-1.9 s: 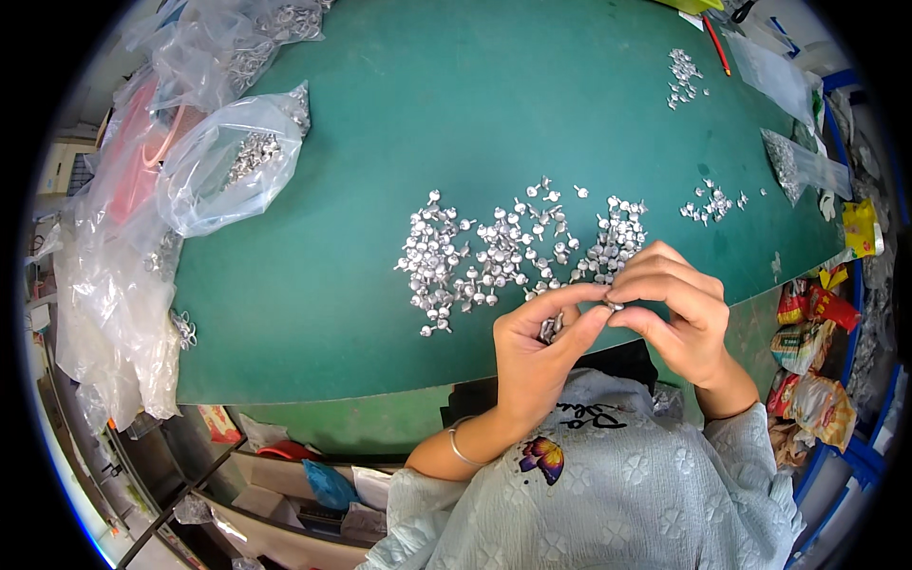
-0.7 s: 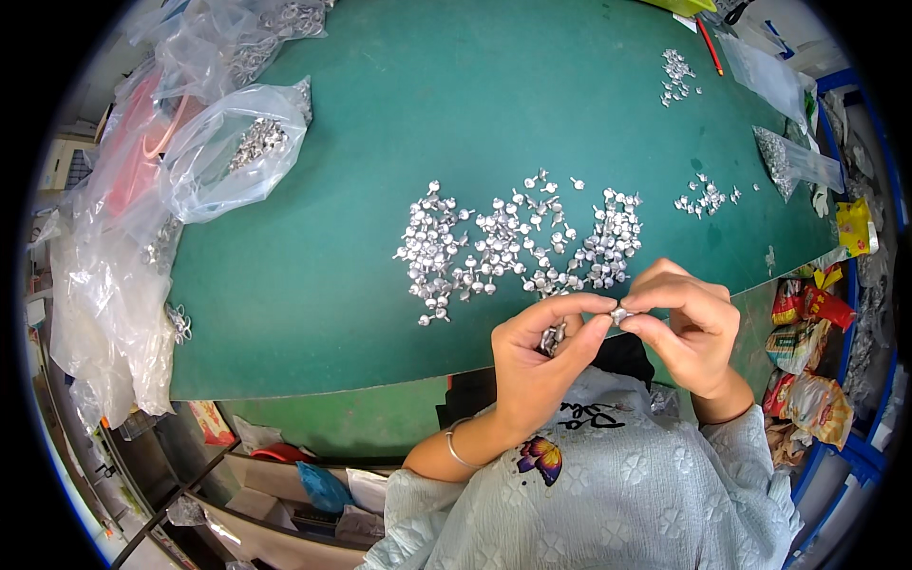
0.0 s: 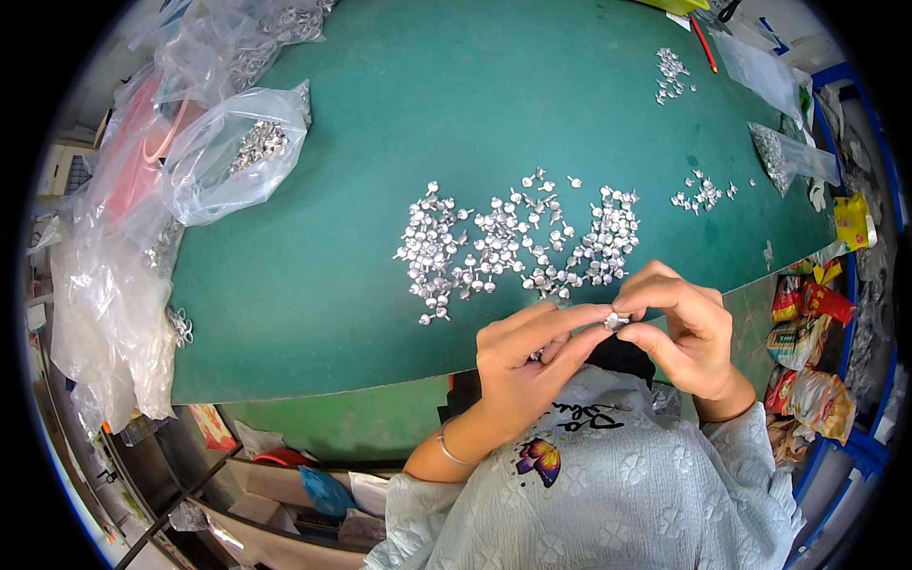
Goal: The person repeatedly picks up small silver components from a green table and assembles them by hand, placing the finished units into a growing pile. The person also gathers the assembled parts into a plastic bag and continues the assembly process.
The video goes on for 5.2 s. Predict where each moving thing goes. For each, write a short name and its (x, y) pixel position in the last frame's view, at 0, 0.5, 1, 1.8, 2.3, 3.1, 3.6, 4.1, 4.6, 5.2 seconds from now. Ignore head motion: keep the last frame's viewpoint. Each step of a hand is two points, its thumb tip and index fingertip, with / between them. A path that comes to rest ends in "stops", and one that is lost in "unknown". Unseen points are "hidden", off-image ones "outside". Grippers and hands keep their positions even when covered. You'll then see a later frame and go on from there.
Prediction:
handful of silver parts: (537, 353) (542, 346) (537, 323) (563, 325) (580, 326) (581, 336) (586, 338) (575, 320) (568, 327) (569, 324)
small silver part: (616, 321) (612, 324) (679, 194) hidden hidden hidden hidden hidden hidden hidden
small silver part: hidden hidden hidden (645, 229) (639, 305) (643, 314) (650, 317) (653, 247) hidden hidden
left hand: (595, 330)/(600, 304) (599, 333)/(598, 306) (579, 309)/(580, 295) (583, 303)/(590, 287) (625, 316)/(629, 287) (629, 326)/(636, 303) (637, 329)/(642, 308) (615, 310)/(616, 291) (601, 312)/(603, 296) (601, 310)/(604, 296)
right hand: (619, 330)/(620, 304) (615, 330)/(617, 313) (684, 197)/(683, 194) (654, 233)/(657, 225) (643, 304)/(644, 292) (647, 319)/(647, 308) (652, 320)/(651, 309) (662, 255)/(663, 247) (635, 251)/(636, 234) (626, 248)/(625, 232)

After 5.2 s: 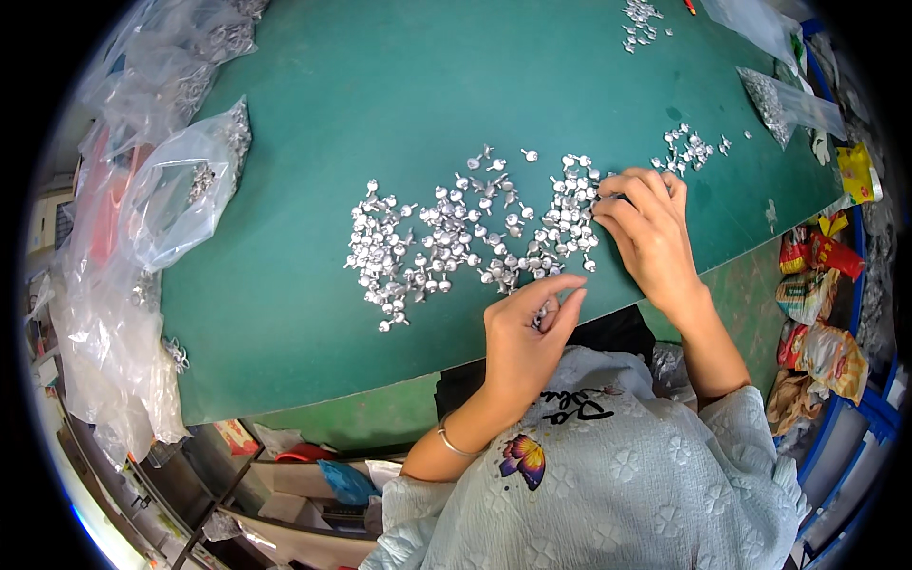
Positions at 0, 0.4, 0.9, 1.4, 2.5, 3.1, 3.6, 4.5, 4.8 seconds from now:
handful of silver parts: (540, 315) (542, 315) (550, 316) (546, 318) (550, 308) (548, 307) (558, 307) hidden hidden
small silver part: hidden hidden (608, 269) (609, 288) hidden hidden hidden hidden hidden
small silver part: hidden hidden hidden hidden (600, 211) (608, 277) (672, 177) hidden hidden
left hand: (577, 296)/(579, 281) (576, 297)/(579, 282) (596, 294)/(591, 269) (592, 296)/(594, 279) (588, 289)/(592, 271) (598, 289)/(599, 265) (600, 293)/(600, 270) (573, 281)/(576, 265) (579, 284)/(578, 268)
right hand: (603, 222)/(599, 205) (599, 224)/(599, 213) (609, 261)/(615, 261) (611, 300)/(623, 283) (610, 221)/(616, 210) (620, 285)/(626, 270) (680, 185)/(684, 179) (613, 191)/(617, 181) (612, 194)/(618, 187)

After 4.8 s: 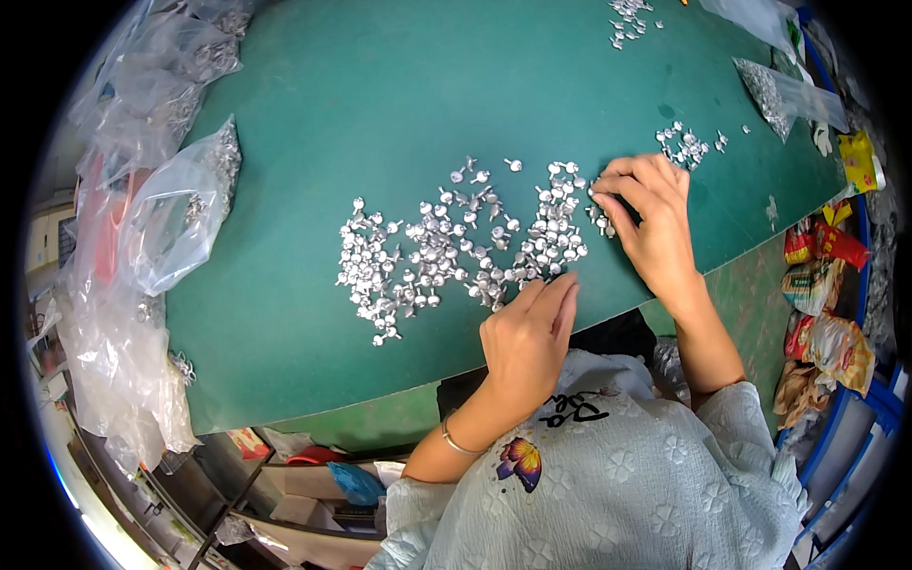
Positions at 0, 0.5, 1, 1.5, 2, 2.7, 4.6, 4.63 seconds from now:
small silver part: (591, 191) (672, 146) hidden hidden hidden hidden hidden hidden
small silver part: hidden hidden (571, 188) (596, 255) (611, 257) hidden hidden hidden
left hand: (570, 293)/(568, 277) (556, 280)/(554, 263) (551, 264)/(550, 242) (582, 273)/(583, 247) (588, 279)/(588, 251) (544, 281)/(545, 261) (474, 362)/(481, 342) (468, 362)/(476, 343)
right hand: (602, 200)/(608, 193) (677, 156)/(679, 144) (587, 198)/(586, 184) (607, 263)/(616, 242) (623, 263)/(636, 244) (637, 164)/(644, 151) (510, 247)/(470, 220) (515, 233)/(475, 208)

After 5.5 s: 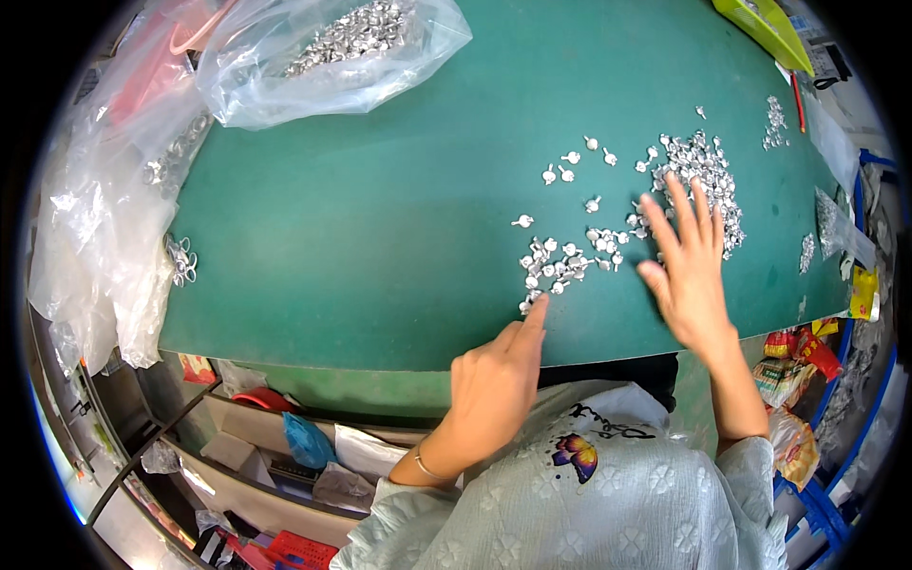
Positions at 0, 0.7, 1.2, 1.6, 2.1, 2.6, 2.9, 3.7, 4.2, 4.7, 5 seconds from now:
handful of silver parts: hidden hidden (548, 348) (580, 360) (597, 358) (612, 356) (620, 354) stops
small silver part: hidden hidden (606, 308) (636, 348) (749, 258) (790, 257) stops
small silver part: hidden hidden hidden hidden hidden hidden hidden hidden hidden (707, 183) (782, 227)
left hand: (529, 339)/(541, 300) (556, 344)/(569, 324) (580, 333)/(588, 311) (624, 350)/(633, 330) (600, 324)/(619, 314) (618, 332)/(637, 308) (624, 331)/(642, 311) (611, 321)/(639, 301) (618, 323)/(649, 310) stops
right hand: (643, 262)/(647, 199) (622, 240)/(633, 223) (620, 322)/(618, 308) (643, 360)/(644, 341) (751, 267)/(753, 264) (715, 266)/(723, 249) (655, 288)/(663, 259) (690, 248)/(703, 209) (684, 189)/(687, 182) (691, 183)/(696, 181) (784, 228)/(786, 227)

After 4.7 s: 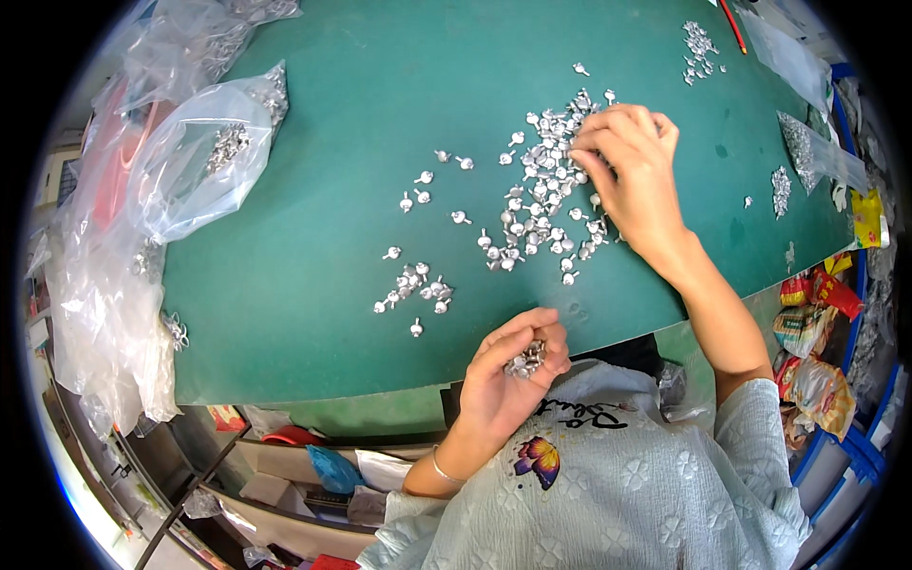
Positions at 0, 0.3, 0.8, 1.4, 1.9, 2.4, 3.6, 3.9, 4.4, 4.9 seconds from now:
handful of silver parts: (526, 358) (525, 359) (533, 358) (544, 322) (563, 338) (568, 346) (572, 341) (574, 341) (567, 343) (569, 323)
small silver part: (573, 152) (723, 167) (745, 187) stops
small silver part: hidden hidden hidden (603, 272) (620, 310) (628, 323) (631, 323) (632, 322) (632, 326) (621, 308)
left hand: (514, 335)/(550, 316) (517, 334)/(549, 313) (538, 316)/(568, 297) (601, 311)/(588, 271) (616, 331)/(618, 296) (623, 340)/(630, 301) (628, 338)/(634, 306) (627, 334)/(634, 305) (627, 335)/(624, 316) (612, 320)/(614, 304)
right hand: (582, 154)/(586, 150) (735, 168)/(737, 166) (613, 229)/(615, 208) (608, 271)/(617, 266) (626, 318)/(633, 302) (634, 330)/(643, 315) (635, 331)/(644, 315) (634, 334)/(645, 314) (637, 327)/(641, 319) (641, 289)/(640, 291)

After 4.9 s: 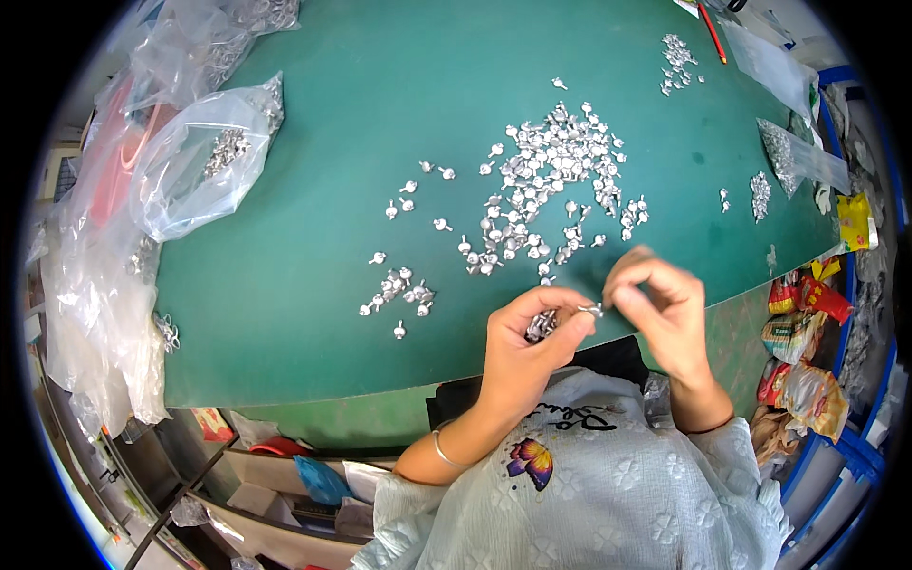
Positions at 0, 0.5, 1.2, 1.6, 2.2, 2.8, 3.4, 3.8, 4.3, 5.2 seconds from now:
handful of silver parts: (542, 325) (550, 306) (559, 286) hidden hidden (537, 314) (550, 333) (555, 344) (561, 331) (527, 298)
small silver part: hidden hidden hidden hidden hidden (623, 265) (645, 295) (655, 307) (639, 315) hidden
left hand: (584, 321)/(586, 306) (543, 283)/(572, 301) (561, 257)/(570, 238) (547, 261)/(553, 259) (534, 251)/(546, 251) (608, 295)/(587, 242) (624, 310)/(607, 280) (631, 318)/(626, 293) (623, 315)/(623, 307) (522, 257)/(539, 249)
right hand: (613, 291)/(612, 293) (573, 256)/(551, 209) (573, 213)/(561, 200) (562, 223)/(564, 196) (584, 171)/(579, 149) (632, 256)/(622, 188) (652, 301)/(683, 237) (668, 318)/(714, 249) (649, 317)/(660, 273) (543, 220)/(541, 207)

